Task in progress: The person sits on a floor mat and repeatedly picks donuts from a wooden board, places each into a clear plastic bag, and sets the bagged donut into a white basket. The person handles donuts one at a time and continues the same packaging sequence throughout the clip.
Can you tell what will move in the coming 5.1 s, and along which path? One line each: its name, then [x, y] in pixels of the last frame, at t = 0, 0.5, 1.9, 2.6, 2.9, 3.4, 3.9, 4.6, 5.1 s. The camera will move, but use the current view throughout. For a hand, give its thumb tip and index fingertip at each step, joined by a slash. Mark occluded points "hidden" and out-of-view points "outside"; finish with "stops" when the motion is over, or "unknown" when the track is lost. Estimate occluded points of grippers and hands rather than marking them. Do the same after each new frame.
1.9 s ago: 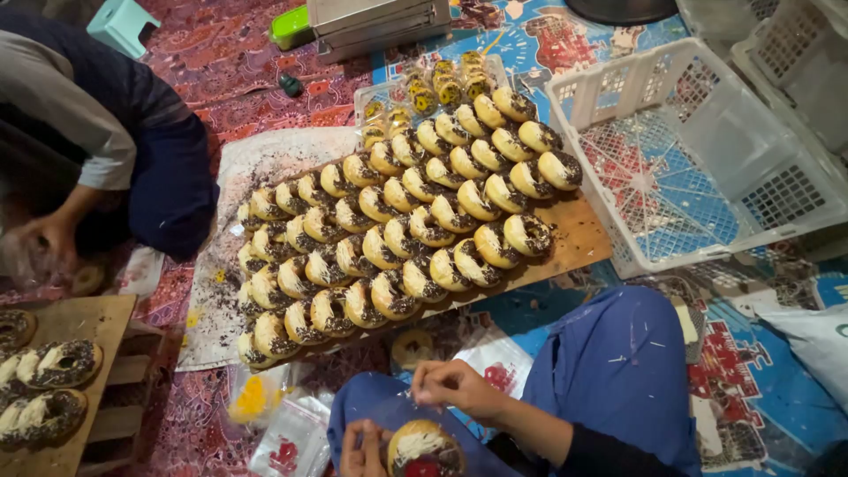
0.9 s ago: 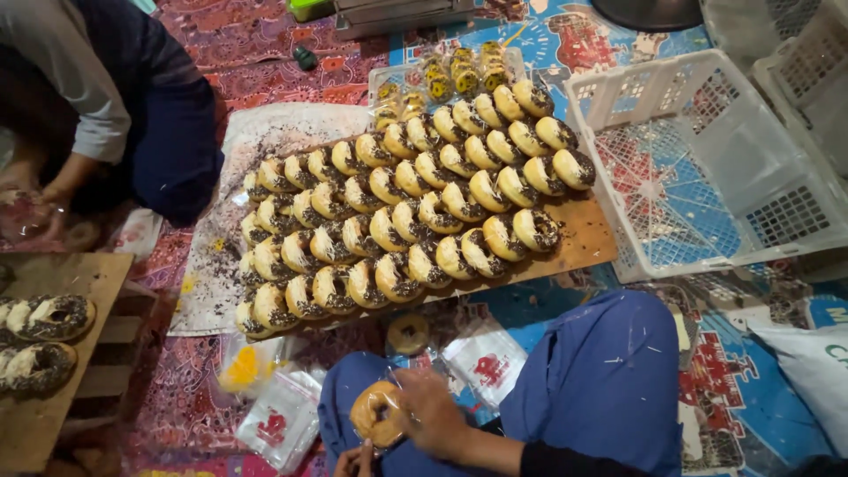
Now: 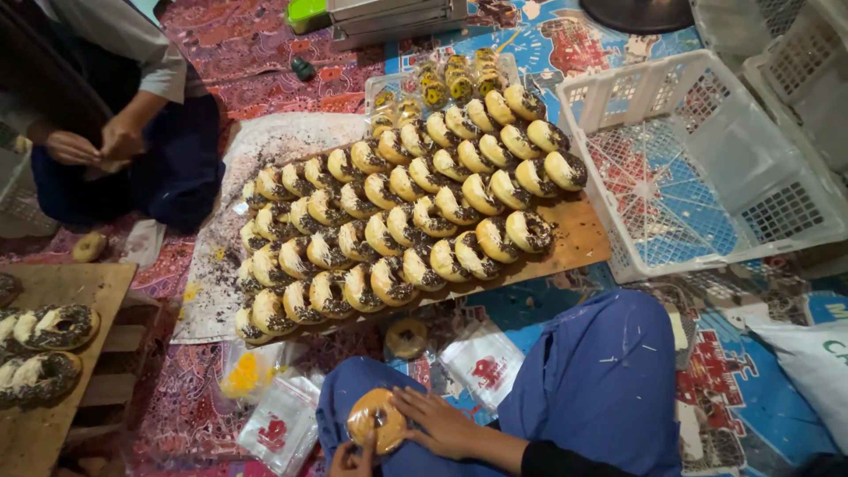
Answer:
sprinkled donut in clear bag: [376, 420] [362, 396] [407, 332] stops
chocolate and cheese donut: [530, 232] [530, 232] [530, 232] [530, 232] [543, 220] [568, 255] [423, 350] [461, 377] [411, 431]
clear plastic bag with red logo: [485, 370] [485, 370] [475, 363] [477, 336] [420, 347] [404, 339] [416, 348] [459, 375] [408, 431]
left hand: [372, 429]/[364, 435] [356, 405]/[343, 420] [473, 359]/[455, 349] [411, 319]/[413, 316] [388, 343]/[402, 334] [366, 347]/[389, 327] [400, 366]/[387, 315] [452, 398]/[446, 389] [386, 475]/[376, 464]
right hand: [404, 435]/[392, 395] outside/[481, 459] [498, 375]/[494, 369] [501, 331]/[507, 319] [547, 238]/[583, 225] [551, 279]/[625, 240] [453, 382]/[449, 312] [475, 387]/[461, 360] [528, 396]/[510, 362]

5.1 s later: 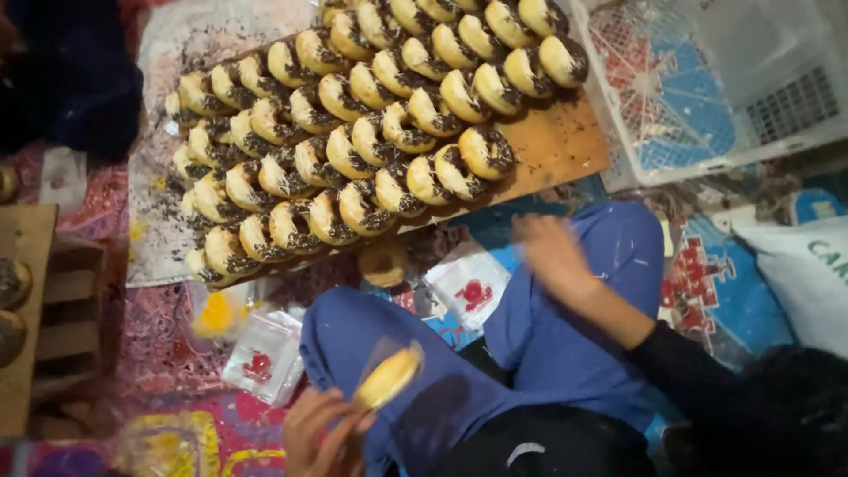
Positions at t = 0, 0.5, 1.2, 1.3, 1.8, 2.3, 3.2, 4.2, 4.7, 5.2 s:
chocolate and cheese donut: [388, 378] [363, 353] [380, 265] [374, 259] stops
chocolate and cheese donut: [486, 151] [486, 151] [486, 151] [486, 151] [486, 151] [510, 132] [376, 292] [399, 278] [448, 285] [401, 333]
clear plastic bag with red logo: [386, 375] [363, 353] [381, 268] [375, 261] stops
clear plastic bag with red logo: [470, 290] [470, 290] [459, 280] [455, 280] [443, 269] [371, 305] [366, 288] [396, 285] [443, 291] [401, 333]
left hand: [368, 414]/[356, 406] [344, 374]/[348, 383] [386, 272]/[370, 266] [449, 281]/[418, 262] [399, 261]/[383, 245] [334, 297]/[325, 282] [354, 310]/[346, 247] [388, 316]/[369, 274] [436, 313]/[426, 307] [425, 357]/[418, 348]
right hand: [510, 311]/[490, 280] [389, 345]/[397, 356] [470, 298]/[475, 297] [478, 310]/[478, 307] [459, 284]/[451, 257] [518, 153]/[559, 111] [400, 334]/[409, 233] [416, 309]/[412, 252] [473, 301]/[447, 285] [442, 357]/[426, 351]

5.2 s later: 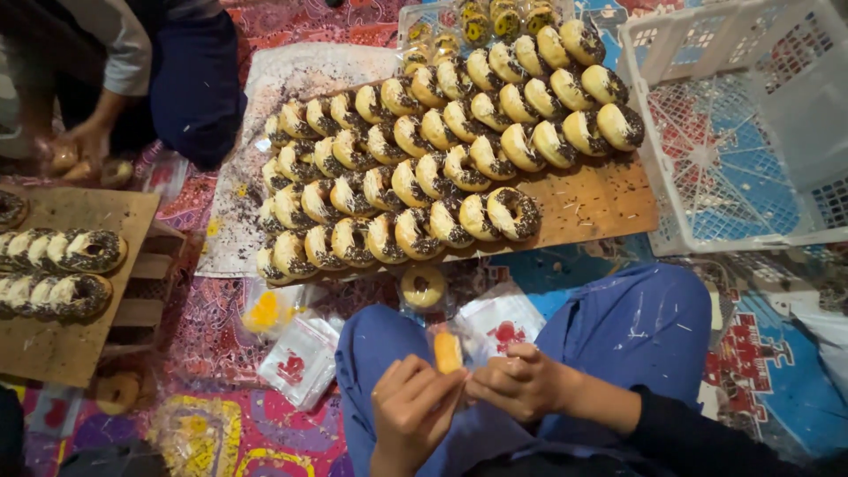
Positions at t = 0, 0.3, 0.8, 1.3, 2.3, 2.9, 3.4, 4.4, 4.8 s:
bagged ring donut: hidden hidden hidden hidden hidden [406, 322] [390, 394] [669, 218] [695, 224]
sprinkled donut in clear bag: hidden hidden hidden hidden hidden [408, 337] [400, 413] hidden hidden
chocolate and cheese donut: [423, 286] [423, 286] [423, 286] [423, 286] hidden [410, 352] [407, 427] hidden hidden
chocolate and cheese donut: [448, 352] [461, 375] [457, 363] [447, 417] [428, 307] [419, 379] [423, 457] [694, 221] [721, 226]
clear plastic bag with red logo: [448, 352] [460, 373] [455, 360] [446, 420] [427, 308] [416, 374] [419, 452] hidden hidden
left hand: [465, 381]/[460, 371] [456, 402]/[448, 394] [457, 393]/[447, 382] [392, 381]/[395, 381] [412, 296]/[397, 300] [432, 384]/[392, 336] [437, 468]/[368, 395] [491, 362]/[493, 343] [483, 361]/[484, 349]
right hand: [477, 389]/[464, 378] [476, 404]/[468, 391] [481, 400]/[473, 389] [495, 412]/[479, 371] [430, 295]/[463, 286] [421, 394]/[434, 309] [422, 471]/[406, 374] [691, 186]/[713, 180] [616, 295]/[617, 289]

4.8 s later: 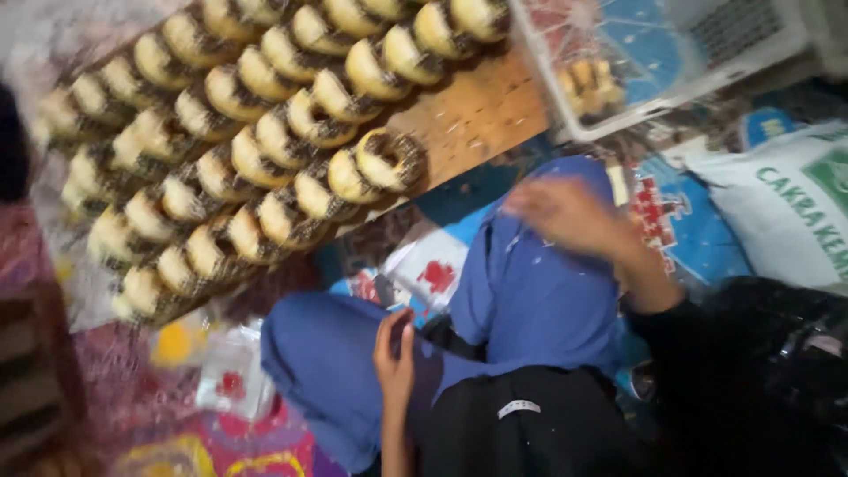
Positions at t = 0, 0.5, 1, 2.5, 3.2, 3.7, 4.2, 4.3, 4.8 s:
chocolate and cheese donut: [391, 160] [391, 160] [391, 160] [369, 310] [381, 331] [392, 370] [348, 406] [347, 405] [342, 437]
clear plastic bag with red logo: [432, 270] [427, 281] [427, 284] [361, 312] [373, 349] [389, 371] [346, 405] [346, 404] [343, 438]
left hand: [408, 328]/[407, 314] [385, 340]/[383, 330] [402, 317]/[363, 284] [326, 338]/[314, 294] [345, 334]/[330, 315] [404, 439]/[389, 444] [370, 453]/[350, 464] [362, 454]/[343, 460] [264, 428]/[266, 425]
right hand: [518, 215]/[519, 204] [419, 277]/[422, 275] [432, 312]/[401, 267] [378, 350]/[377, 264] [392, 372]/[349, 318] [418, 419]/[404, 407] [384, 444]/[374, 434] [391, 436]/[377, 423] [396, 417]/[332, 365]

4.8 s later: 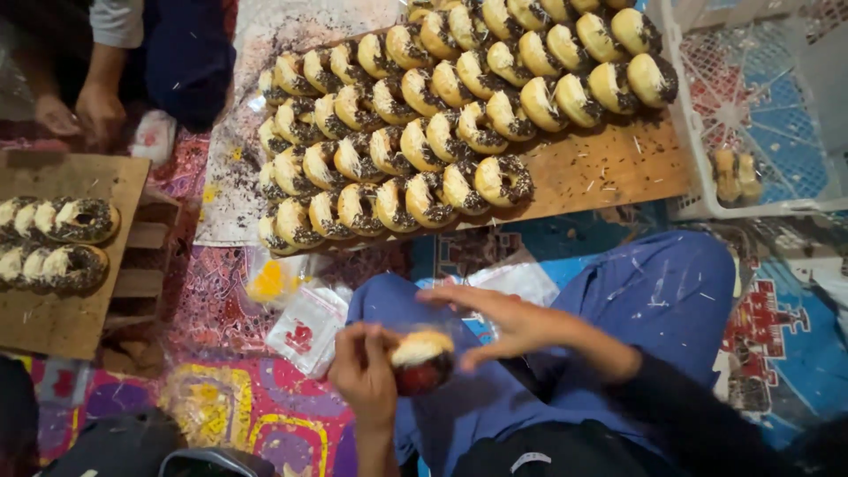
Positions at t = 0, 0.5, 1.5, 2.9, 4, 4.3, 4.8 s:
chocolate and cheese donut: [421, 360] [423, 328] [446, 260] stops
chocolate and cheese donut: [504, 180] [504, 180] [504, 180] [491, 305] [518, 359] [504, 306] [423, 331]
clear plastic bag with red logo: [421, 363] [424, 329] [446, 263] stops
clear plastic bag with red logo: [514, 282] [514, 282] [481, 278] [428, 283] [520, 357] [500, 307] [420, 333]
left hand: [368, 321]/[368, 321] [402, 340]/[401, 350] [456, 267]/[459, 248] [398, 285]/[416, 257] [506, 324]/[499, 319] [493, 331]/[484, 328] [394, 315]/[400, 311]
right hand: [473, 365]/[436, 298] [458, 314]/[464, 325] [491, 314]/[480, 285] [489, 331]/[536, 265] [539, 315]/[530, 269] [506, 341]/[497, 323] [567, 291]/[549, 275]

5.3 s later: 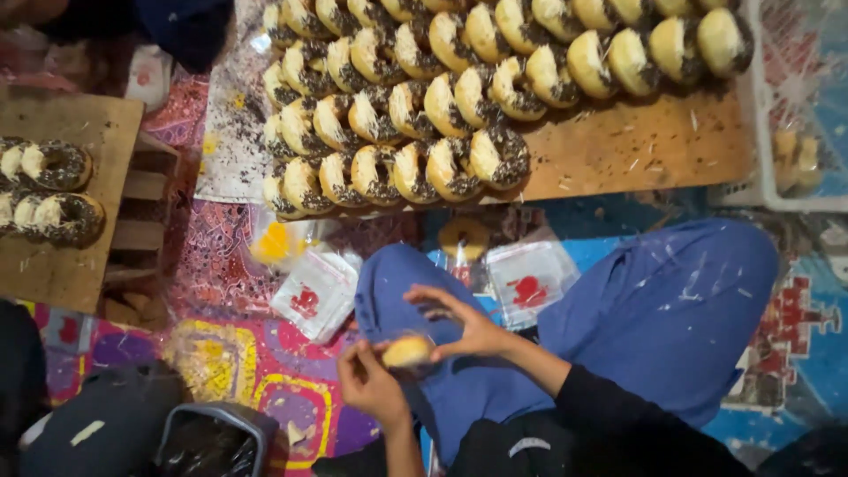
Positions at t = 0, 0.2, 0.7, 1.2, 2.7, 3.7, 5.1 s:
chocolate and cheese donut: [408, 354] [406, 361] [391, 298] [404, 326] [418, 312] [400, 320] [451, 249]
clear plastic bag with red logo: [408, 358] [407, 365] [391, 298] [405, 327] [418, 315] [399, 317] [451, 252]
left hand: [362, 343]/[366, 344] [353, 331]/[358, 334] [348, 303]/[349, 305] [377, 334]/[376, 343] [370, 290]/[376, 290] [385, 341]/[384, 344] [468, 267]/[445, 255]
right hand: [438, 352]/[428, 312] [420, 306]/[417, 307] [415, 277]/[427, 286] [462, 307]/[457, 290] [439, 265]/[439, 269] [425, 316]/[425, 315] [528, 280]/[525, 275]

